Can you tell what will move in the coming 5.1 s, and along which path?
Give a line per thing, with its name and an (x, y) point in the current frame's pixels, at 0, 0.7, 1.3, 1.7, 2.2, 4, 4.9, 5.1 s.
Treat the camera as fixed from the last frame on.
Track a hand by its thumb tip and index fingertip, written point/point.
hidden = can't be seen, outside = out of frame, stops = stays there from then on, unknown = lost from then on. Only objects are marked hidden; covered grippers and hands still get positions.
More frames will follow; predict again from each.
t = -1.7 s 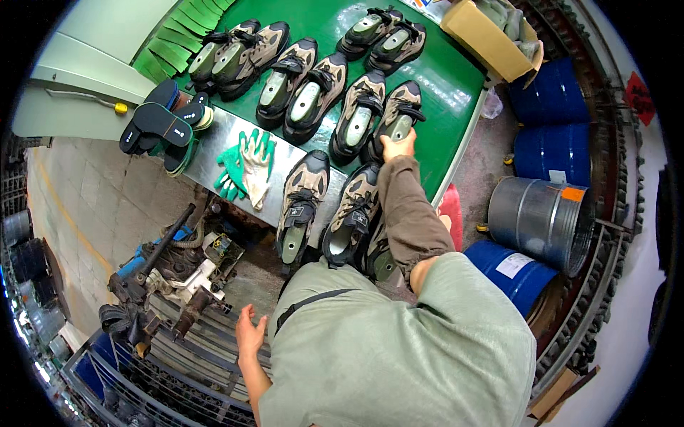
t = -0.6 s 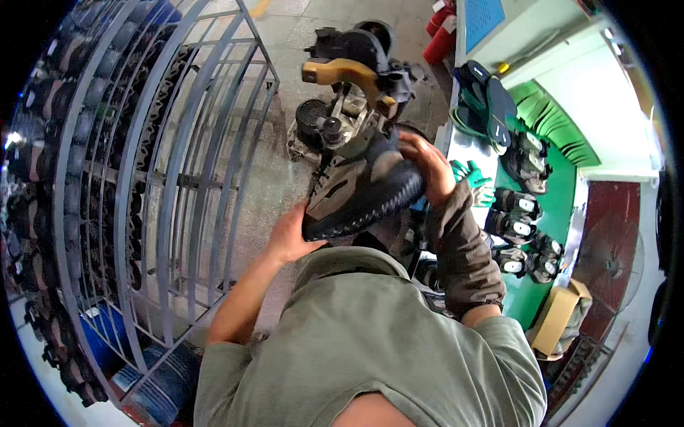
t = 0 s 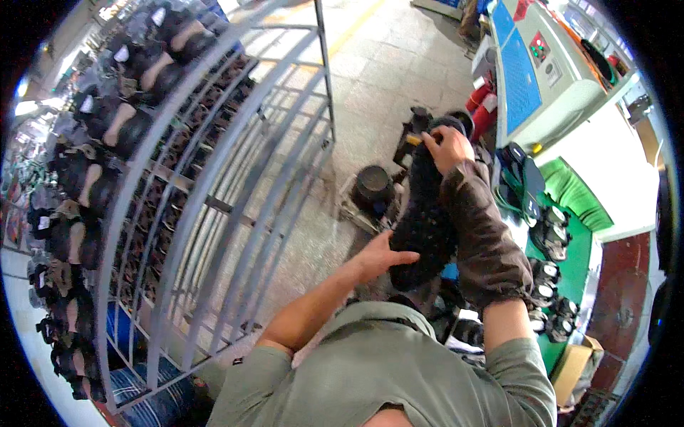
tan and black hiking shoe: (425, 213) (414, 219) (410, 236) (409, 286) (448, 276) outside hidden hidden
tan and black hiking shoe: (535, 320) (535, 320) (535, 320) (535, 320) (535, 320) hidden (520, 328) (528, 338)
green plastic shoe last: hidden hidden hidden (432, 216) (451, 208) hidden hidden hidden
green plastic shoe last: (535, 326) (535, 326) (535, 326) (535, 326) hidden hidden (523, 332) (527, 351)
left hand: (416, 259)/(408, 238) (395, 258)/(388, 234) (386, 283)/(384, 252) (362, 289)/(373, 261) (454, 203)/(458, 206) (291, 306)/(292, 302) (356, 271)/(358, 259) (388, 274)/(392, 258)
right hand: (428, 136)/(437, 138) (413, 174)/(427, 150) (412, 203)/(431, 178) (427, 297)/(451, 258) (448, 294)/(459, 269) outside (515, 325)/(512, 339) (521, 354)/(521, 352)

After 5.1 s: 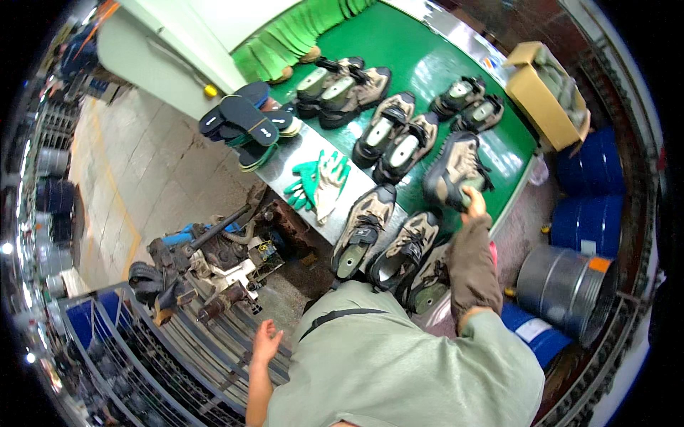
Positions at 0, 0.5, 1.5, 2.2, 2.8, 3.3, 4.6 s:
tan and black hiking shoe: (454, 171) (324, 278) (222, 315) (223, 336) (233, 344) (262, 355) (129, 376)
green plastic shoe last: (468, 188) (312, 297) hidden hidden hidden (183, 356) outside
left hand: (281, 330)/(271, 317) (255, 303)/(254, 284) (264, 350)/(243, 340) (246, 357)/(237, 341) (257, 358)/(244, 343) (284, 365)/(265, 353) outside/(209, 426)
right hand: (469, 190)/(468, 186) (366, 282)/(337, 257) (163, 311)/(168, 290) (168, 320)/(161, 307) (184, 352)/(167, 337) (218, 382)/(205, 373) (144, 369)/(119, 345)

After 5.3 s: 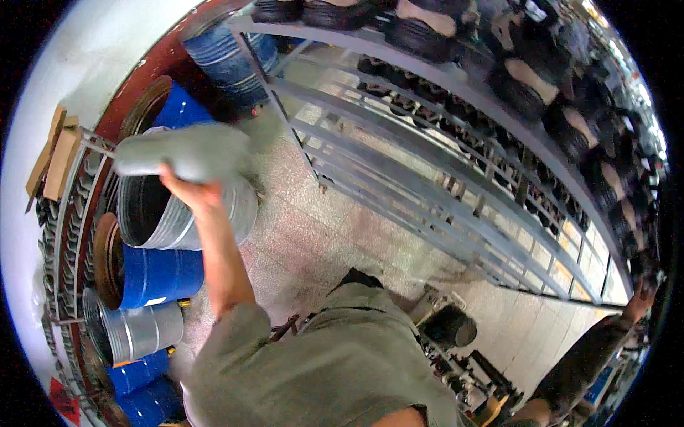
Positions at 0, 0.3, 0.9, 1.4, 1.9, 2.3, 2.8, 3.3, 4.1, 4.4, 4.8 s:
tan and black hiking shoe: outside outside outside outside outside outside (440, 406) (446, 405) (441, 404) (440, 405) (450, 404)
left hand: (163, 165)/(180, 140) (295, 143)/(312, 146) (403, 312)/(406, 308) (384, 331)/(391, 328) outside (396, 376)/(419, 394) (396, 386)/(430, 368) (411, 402)/(438, 380) (404, 398)/(436, 376) (399, 398)/(431, 377) (424, 408)/(435, 386)

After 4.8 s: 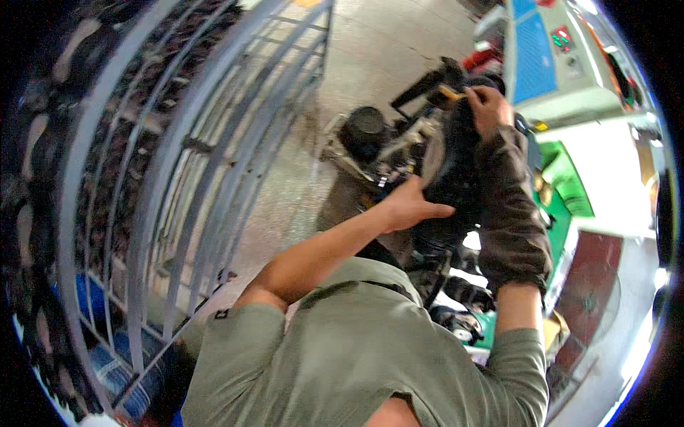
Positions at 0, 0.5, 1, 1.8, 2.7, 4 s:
tan and black hiking shoe: (451, 165) (439, 181) (433, 204) (430, 257) (335, 152) hidden
green plastic shoe last: hidden hidden hidden (467, 182) outside hidden
left hand: (447, 213)/(422, 185) (436, 215)/(412, 183) (421, 225)/(409, 184) (455, 210)/(443, 188) outside (283, 210)/(277, 211)
right hand: (467, 89)/(472, 90) (457, 115)/(458, 102) (448, 147)/(463, 122) (443, 260)/(449, 242) (391, 154)/(374, 153) (492, 171)/(498, 158)

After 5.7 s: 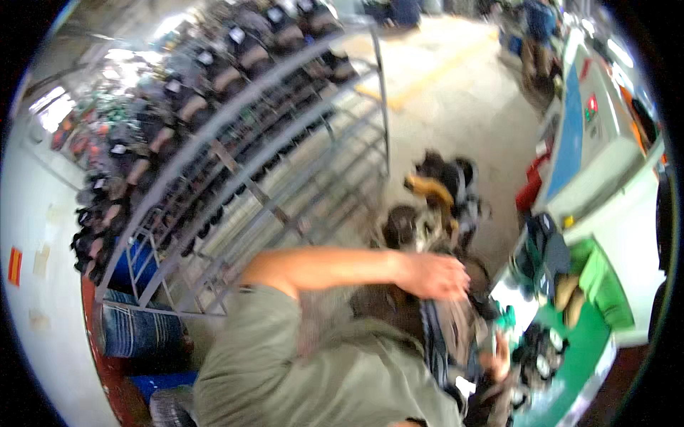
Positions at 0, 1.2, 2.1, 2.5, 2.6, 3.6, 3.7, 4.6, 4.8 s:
tan and black hiking shoe: (454, 331) (394, 250) (362, 256) (360, 281) (364, 289) (359, 270) (330, 239) hidden hidden
green plastic shoe last: (371, 223) (371, 223) (371, 223) (371, 223) (371, 223) (405, 242) (344, 211) (153, 407) hidden
left hand: (447, 294)/(465, 296) (374, 268)/(385, 253) (361, 284)/(371, 264) (345, 315)/(354, 289) (342, 318)/(351, 292) (412, 267)/(427, 267) (360, 276)/(396, 258) (156, 410)/(157, 400) (188, 360)/(193, 362)
right hand: (488, 362)/(492, 334) (422, 179)/(430, 180) (371, 214)/(387, 191) (377, 258)/(395, 248) (379, 285)/(405, 262) (405, 299)/(410, 282) (414, 261)/(396, 254) (340, 126)/(340, 112) (366, 248)/(364, 231)

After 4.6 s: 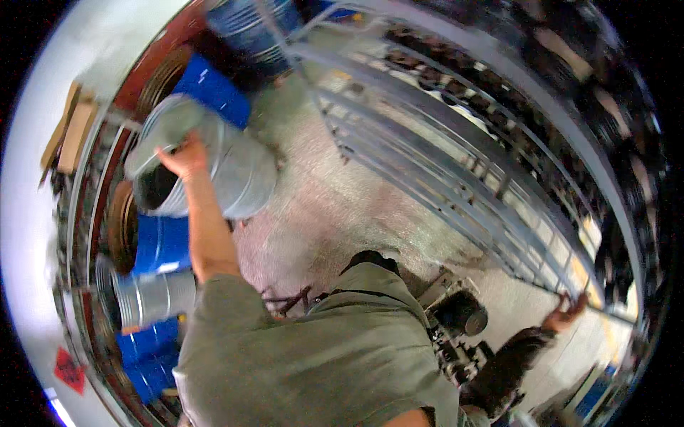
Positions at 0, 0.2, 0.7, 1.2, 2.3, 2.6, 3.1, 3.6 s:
tan and black hiking shoe: outside outside outside (279, 413) (417, 405) (444, 399) (444, 396) (444, 387)
left hand: (165, 143)/(182, 126) (263, 126)/(265, 128) (415, 249)/(417, 245) (392, 332)/(404, 331) (392, 357)/(428, 355) (401, 373)/(431, 356) (405, 374)/(429, 359) (437, 373)/(444, 367)
right hand: (573, 305)/(584, 301) (454, 358)/(470, 353) (322, 409)/(321, 412) (288, 409)/(279, 402) outside/(434, 419) (468, 417)/(470, 417) (474, 420)/(472, 419) (495, 395)/(501, 399)

